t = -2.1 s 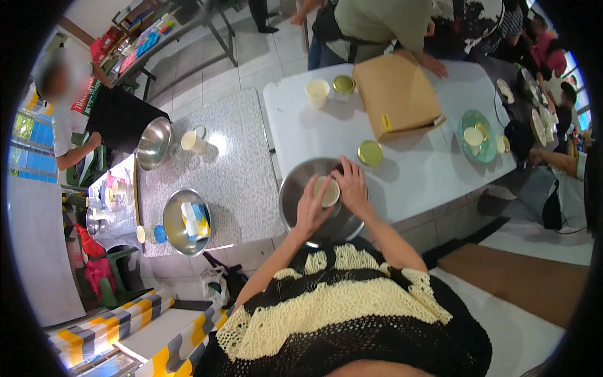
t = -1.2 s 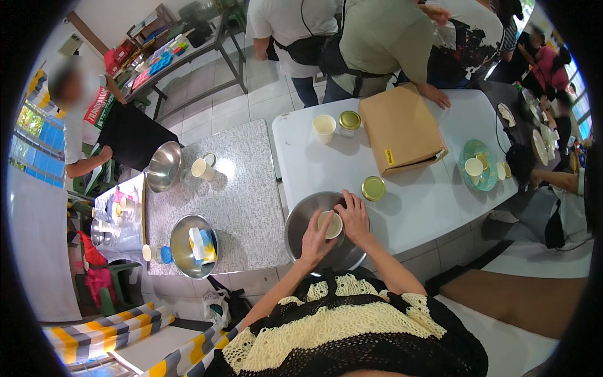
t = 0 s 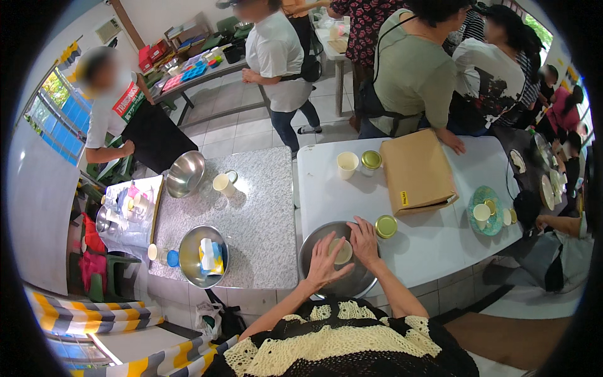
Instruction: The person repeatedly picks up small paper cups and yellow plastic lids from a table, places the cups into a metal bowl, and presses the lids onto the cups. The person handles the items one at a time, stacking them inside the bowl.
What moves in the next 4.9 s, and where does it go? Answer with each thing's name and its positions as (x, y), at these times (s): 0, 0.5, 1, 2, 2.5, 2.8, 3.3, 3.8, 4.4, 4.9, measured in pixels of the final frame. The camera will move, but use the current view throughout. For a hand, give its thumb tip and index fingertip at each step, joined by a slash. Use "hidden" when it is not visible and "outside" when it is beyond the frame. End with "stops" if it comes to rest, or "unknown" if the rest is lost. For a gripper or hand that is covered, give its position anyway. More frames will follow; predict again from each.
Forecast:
white paper cup: (340, 252) (337, 262) (336, 267) (333, 251) (336, 252) (331, 227) (342, 232) (338, 246) (337, 243) (319, 217)
left hand: (350, 265)/(344, 238) (336, 236)/(333, 221) (333, 248)/(334, 240) (332, 269)/(334, 264) (328, 251)/(325, 240) (322, 225)/(320, 219) (332, 228)/(332, 224) (328, 242)/(326, 239) (329, 242)/(328, 233) (310, 218)/(307, 207)
right hand: (353, 234)/(351, 224) (350, 237)/(348, 223) (347, 236)/(345, 224) (350, 244)/(349, 234) (347, 246)/(347, 241) (375, 214)/(355, 210) (371, 218)/(350, 211) (370, 230)/(349, 226) (350, 229)/(340, 226) (342, 228)/(341, 218)

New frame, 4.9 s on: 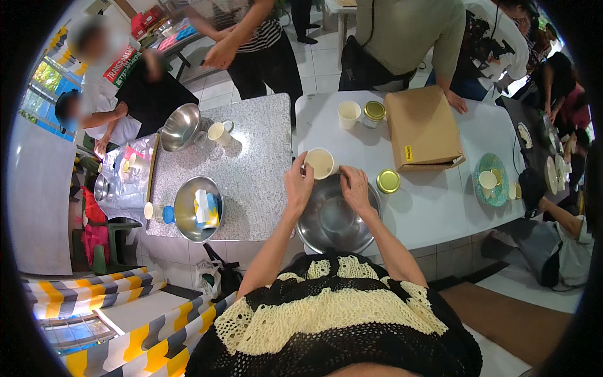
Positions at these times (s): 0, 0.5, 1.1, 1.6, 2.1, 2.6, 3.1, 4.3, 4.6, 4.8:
white paper cup: (318, 164) (335, 161) (337, 162) (352, 163) (353, 165) (359, 165) (354, 163) (350, 169) (345, 162) (339, 158)
glass jar with gold lid: (387, 183) (387, 183) (387, 183) (381, 178) stops
left hand: (309, 165)/(306, 154) (325, 161)/(323, 152) (329, 164)/(326, 155) (343, 162)/(342, 152) (347, 165)/(343, 157) (354, 166)/(346, 159) (350, 167)/(338, 158) (351, 185)/(348, 179) (346, 178)/(344, 173) (341, 176)/(339, 167)
right hand: (343, 177)/(342, 166) (346, 186)/(354, 166) (354, 188)/(358, 171) (371, 183)/(384, 166) (366, 179)/(379, 161) (368, 183)/(380, 166) (358, 189)/(369, 171) (357, 189)/(363, 183) (370, 177)/(378, 164) (369, 178)/(378, 162)

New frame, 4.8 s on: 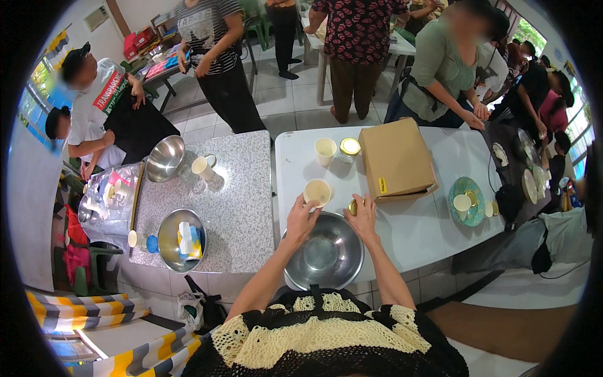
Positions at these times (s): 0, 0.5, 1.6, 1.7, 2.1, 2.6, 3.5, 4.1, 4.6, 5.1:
white paper cup: (317, 193) (325, 239) (324, 242) (323, 242) (322, 242) (321, 241) (323, 248) (324, 247) (323, 247) (318, 234)
glass jar with gold lid: (356, 207) (359, 207) (358, 211) (361, 213) (360, 209) (361, 210) (366, 220) (367, 221) (367, 221) (364, 216)
left hand: (319, 210)/(317, 202) (324, 255)/(318, 247) (322, 258)/(317, 248) (321, 258)/(317, 248) (321, 259)/(316, 249) (320, 257)/(317, 245) (322, 264)/(318, 252) (324, 261)/(317, 253) (323, 262)/(317, 252) (321, 250)/(317, 231)
right hand: (346, 211)/(355, 195) (348, 210)/(353, 198) (339, 215)/(343, 208) (335, 219)/(339, 210) (349, 208)/(363, 196) (352, 214)/(364, 198) (341, 212)/(345, 215) (334, 218)/(345, 218) (335, 218)/(345, 220) (341, 215)/(348, 206)

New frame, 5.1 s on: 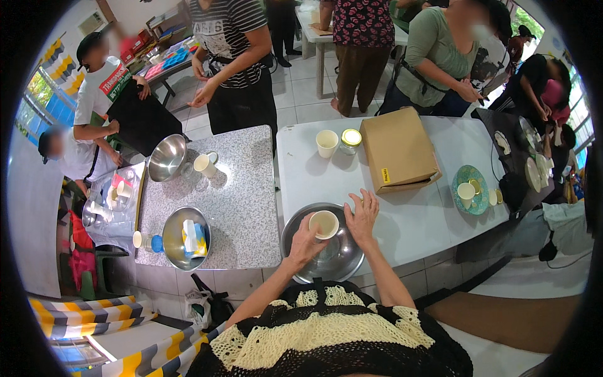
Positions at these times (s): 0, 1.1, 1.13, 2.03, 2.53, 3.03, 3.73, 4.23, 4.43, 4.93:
white paper cup: (323, 225) (326, 190) (326, 190) (325, 191) (327, 191) (327, 191) (327, 224) (319, 216) (310, 216) (307, 222)
glass jar with gold lid: (368, 206) (370, 206) (369, 206) (349, 199) (353, 198) (353, 197) (353, 196) (371, 184) (364, 202) (345, 225)
left hand: (327, 242)/(322, 222) (331, 201)/(318, 177) (331, 201)/(319, 177) (332, 201)/(317, 177) (332, 202)/(318, 176) (332, 201)/(318, 178) (329, 238)/(323, 205) (324, 232)/(314, 197) (316, 232)/(303, 198) (315, 238)/(303, 206)
right hand: (346, 206)/(352, 196) (345, 216)/(348, 209) (345, 216)/(348, 209) (340, 204)/(353, 185) (341, 202)/(343, 190) (342, 203)/(340, 194) (342, 201)/(356, 185) (362, 189)/(375, 169) (354, 210)/(365, 188) (339, 234)/(346, 212)

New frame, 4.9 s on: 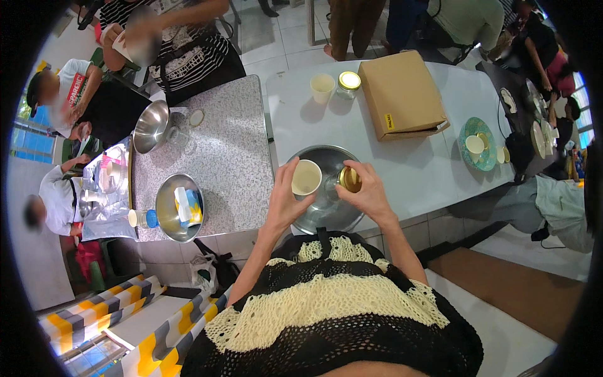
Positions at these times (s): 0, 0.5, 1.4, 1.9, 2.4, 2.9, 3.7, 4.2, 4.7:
white paper cup: (304, 177) (309, 180) (304, 180) (311, 178) (314, 172) (308, 178) (335, 190) stops
glass jar with gold lid: (347, 180) (367, 143) (350, 137) stops
large steel mixing bowl: (323, 189) (323, 189) (323, 189) (323, 190) (320, 190) (308, 185) (330, 187) stops
left hand: (314, 193)/(298, 159) (315, 196)/(301, 160) (316, 196)/(294, 162) (320, 194)/(302, 161) (319, 194)/(311, 152) (314, 197)/(305, 156) (330, 187)/(330, 179) stops
right hand: (340, 189)/(347, 164) (358, 147)/(373, 126) (345, 139)/(355, 120) (359, 186)/(358, 179) (362, 188)/(361, 181) (351, 191)/(349, 184) (364, 177)/(361, 172) (341, 178)/(338, 167) (337, 178)/(333, 175)

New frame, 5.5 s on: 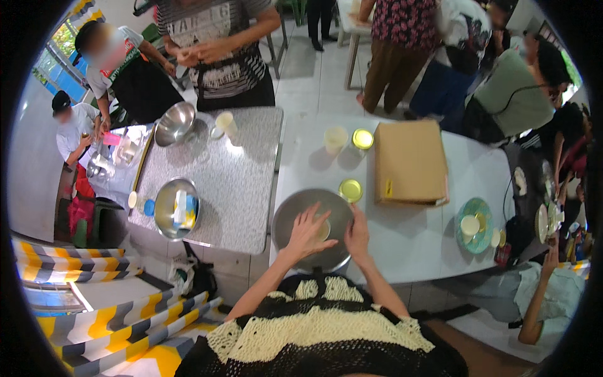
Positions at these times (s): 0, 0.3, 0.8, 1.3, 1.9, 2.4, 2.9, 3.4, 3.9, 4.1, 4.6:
left hand: (331, 237)/(329, 210) (329, 241)/(334, 216) (321, 229)/(321, 206) (323, 240)/(328, 216) (325, 240)/(329, 217) (326, 239)/(330, 217) (322, 239)/(327, 219) stops
right hand: (350, 223)/(357, 204) (350, 229)/(353, 219) (352, 223)/(353, 212) (352, 227)/(351, 217) (364, 229)/(368, 217) (371, 329)/(301, 334) (375, 338)/outside (392, 343)/outside (354, 198)/(341, 179) (351, 198)/(338, 182) (363, 211)/(358, 180)

